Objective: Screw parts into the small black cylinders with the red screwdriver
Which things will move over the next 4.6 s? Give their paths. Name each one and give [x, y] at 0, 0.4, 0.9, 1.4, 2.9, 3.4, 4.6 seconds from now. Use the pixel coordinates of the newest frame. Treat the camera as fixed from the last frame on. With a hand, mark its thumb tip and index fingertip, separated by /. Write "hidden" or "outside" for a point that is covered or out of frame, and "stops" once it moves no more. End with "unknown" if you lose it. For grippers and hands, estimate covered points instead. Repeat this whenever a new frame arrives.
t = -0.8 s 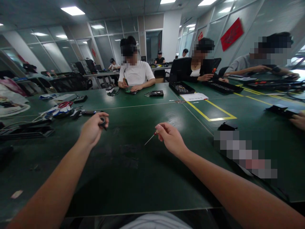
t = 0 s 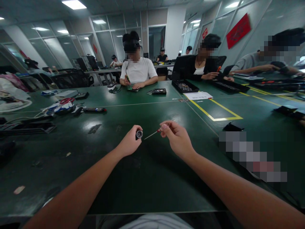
left hand: [140, 139]/[142, 132] [145, 138]/[147, 130] [145, 138]/[147, 129] [146, 139]/[147, 129] [145, 140]/[148, 133] [146, 140]/[148, 132] [149, 140]/[149, 131]
right hand: [161, 125]/[159, 127] [162, 125]/[159, 125] [158, 129]/[157, 127] [163, 125]/[157, 127] [158, 132]/[155, 127] [159, 131]/[157, 128] [163, 122]/[161, 126]

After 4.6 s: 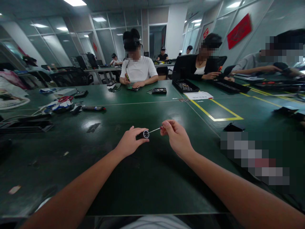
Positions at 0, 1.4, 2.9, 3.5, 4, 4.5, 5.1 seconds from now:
right hand: [164, 121]/[161, 125] [164, 124]/[160, 125] [164, 121]/[162, 124] [163, 125]/[160, 124] [161, 126]/[158, 124] [169, 116]/[166, 125] [164, 122]/[161, 125]

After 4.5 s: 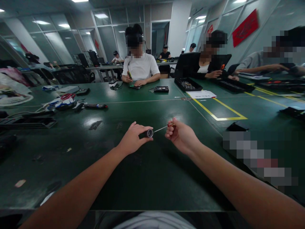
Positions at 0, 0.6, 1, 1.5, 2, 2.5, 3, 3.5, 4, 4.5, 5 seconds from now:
red screwdriver: [166, 127] [163, 127] [161, 128] [160, 127] [161, 129] [164, 127] [164, 126] [162, 129] [161, 129] [160, 127] [166, 127]
right hand: [172, 115]/[169, 124] [167, 120]/[164, 124] [167, 123]/[164, 124] [166, 125]/[163, 123] [165, 126]/[161, 124] [169, 120]/[165, 124] [170, 118]/[168, 121] [169, 123]/[163, 125] [167, 124]/[162, 122] [166, 125]/[163, 121] [174, 116]/[171, 122]

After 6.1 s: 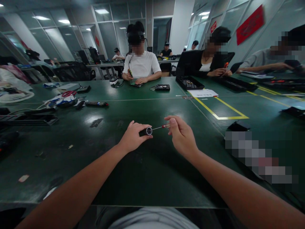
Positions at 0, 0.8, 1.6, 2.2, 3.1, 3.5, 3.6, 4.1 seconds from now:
right hand: [170, 120]/[164, 121] [174, 115]/[170, 119] [170, 119]/[166, 122] [169, 120]/[163, 125] [166, 122]/[161, 121] [171, 117]/[168, 122] [174, 115]/[170, 122] [171, 118]/[167, 122]

